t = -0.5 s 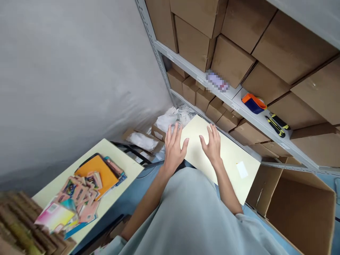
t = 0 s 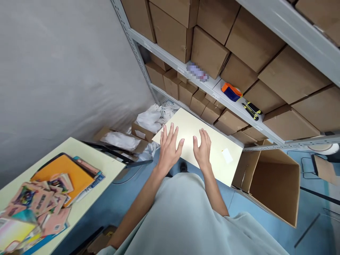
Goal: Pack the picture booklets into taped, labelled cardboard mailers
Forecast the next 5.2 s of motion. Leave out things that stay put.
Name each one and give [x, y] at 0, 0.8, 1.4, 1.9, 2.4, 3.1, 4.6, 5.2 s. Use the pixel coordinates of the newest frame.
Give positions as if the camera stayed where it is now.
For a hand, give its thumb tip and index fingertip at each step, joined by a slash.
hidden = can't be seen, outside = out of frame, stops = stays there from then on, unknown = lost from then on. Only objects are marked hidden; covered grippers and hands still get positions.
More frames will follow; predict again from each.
yellow and pink picture booklet: hidden hidden hidden hidden hidden hidden outside [96, 176]
left hand: [183, 141]/[179, 127] [194, 139]/[195, 127] [191, 134]/[191, 123] [189, 133]/[190, 123] [188, 134]/[189, 124] [185, 135]/[186, 125] [1, 244]/[7, 235] [70, 176]/[89, 179]
right hand: [194, 138]/[197, 130] [199, 139]/[200, 130] [195, 134]/[198, 127] [192, 133]/[196, 126] [192, 133]/[195, 126] [189, 135]/[192, 127] [5, 236]/[15, 229] [104, 174]/[127, 155]

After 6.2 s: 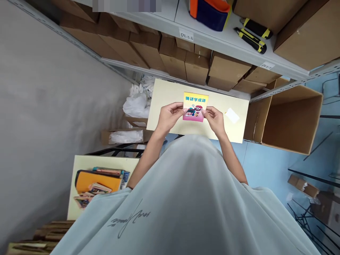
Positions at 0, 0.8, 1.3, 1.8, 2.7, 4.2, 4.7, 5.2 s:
yellow and pink picture booklet: [194, 107] [183, 99] [183, 94] [180, 93] [191, 99] [163, 90] stops
white foam wrapping strip: [135, 105] [135, 105] [135, 105] [135, 105] [135, 105] [135, 105] [135, 105] [125, 104]
left hand: [190, 111]/[186, 105] [175, 101]/[173, 93] [172, 93]/[174, 96] [168, 88]/[173, 95] [192, 108]/[191, 104] [157, 99]/[161, 95] [125, 113]/[123, 110] [121, 113]/[124, 113]
right hand: [202, 110]/[201, 109] [194, 103]/[194, 99] [191, 97]/[192, 99] [190, 95]/[190, 100] [185, 102]/[184, 105] [170, 95]/[172, 95] [132, 105]/[132, 107] [133, 116]/[132, 110]

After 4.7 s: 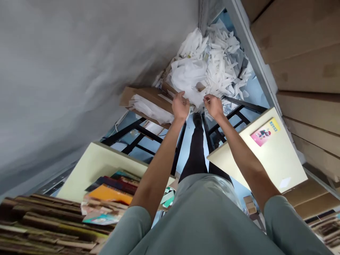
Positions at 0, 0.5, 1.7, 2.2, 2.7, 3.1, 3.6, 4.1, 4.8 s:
white foam wrapping strip: [189, 76] [185, 73] [322, 161] [276, 181] [259, 175] [257, 171] [246, 159] [250, 169] [256, 174]
crumpled clear plastic film: hidden hidden [258, 144] [255, 150] [245, 138] [246, 141] [238, 70] [231, 85] [231, 85]
left hand: [187, 99]/[186, 92] [176, 87]/[178, 88] outside [297, 199]/[307, 183] [248, 159]/[249, 156] [259, 162]/[255, 162] [227, 98]/[231, 87] [245, 126]/[247, 113] [238, 161]/[235, 143]
right hand: [204, 100]/[201, 98] [184, 95]/[186, 85] outside/[328, 174] [302, 191]/[295, 177] [272, 184]/[269, 181] [250, 166]/[247, 161] [250, 168]/[248, 162] [253, 175]/[258, 168] unknown

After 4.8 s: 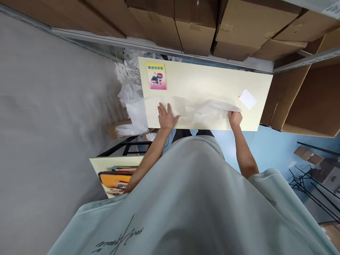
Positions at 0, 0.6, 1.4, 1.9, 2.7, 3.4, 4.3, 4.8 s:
yellow and pink picture booklet: [157, 76] [157, 76] [157, 76] [156, 77] [160, 104] [161, 109] [168, 107] [171, 108]
white foam wrapping strip: [191, 111] [214, 111] [193, 110] [181, 108] [181, 108] [187, 113] [198, 112] [199, 111]
left hand: [182, 114]/[168, 103] [203, 115]/[189, 101] [181, 114]/[168, 101] [158, 92]/[152, 85] [152, 105]/[153, 106] [150, 111]/[150, 111] [174, 115]/[178, 113] [165, 109]/[163, 109]

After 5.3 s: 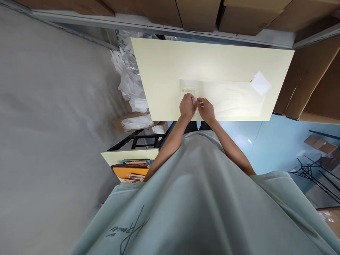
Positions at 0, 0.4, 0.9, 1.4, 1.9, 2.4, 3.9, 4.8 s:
yellow and pink picture booklet: [188, 95] [188, 99] [206, 98] [204, 104] [199, 97] [205, 100] [211, 97] [205, 90]
white foam wrapping strip: [218, 99] [219, 100] [228, 100] [228, 102] [222, 97] [222, 98] [220, 95] [205, 90]
left hand: [195, 102]/[194, 100] [182, 99]/[181, 97] [208, 102]/[206, 99] [199, 97]/[197, 97] [199, 96]/[196, 95] [200, 97]/[198, 93] [212, 97]/[209, 95] [199, 94]/[198, 94]
right hand: [197, 102]/[195, 100] [196, 105]/[192, 101] [209, 99]/[207, 98] [206, 104]/[205, 101] [202, 99]/[200, 97] [210, 102]/[208, 99] [215, 100]/[212, 98] [210, 93]/[212, 93]

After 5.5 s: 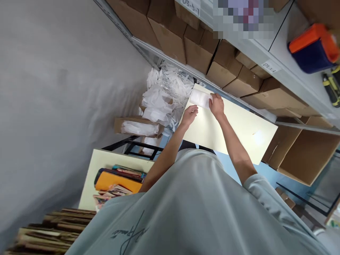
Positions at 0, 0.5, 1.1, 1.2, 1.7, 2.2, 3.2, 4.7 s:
yellow and pink picture booklet: [201, 98] [209, 101] stops
white foam wrapping strip: [201, 98] [208, 101] stops
brown cardboard mailer: hidden outside outside outside outside outside [184, 183] [244, 133]
left hand: [198, 111]/[198, 108] [178, 148]/[177, 146] outside outside outside outside [172, 219]/[162, 201] [232, 142]/[235, 142]
right hand: [212, 100]/[210, 94] [189, 147]/[185, 141] outside outside outside outside [219, 194]/[216, 171] [259, 144]/[254, 139]

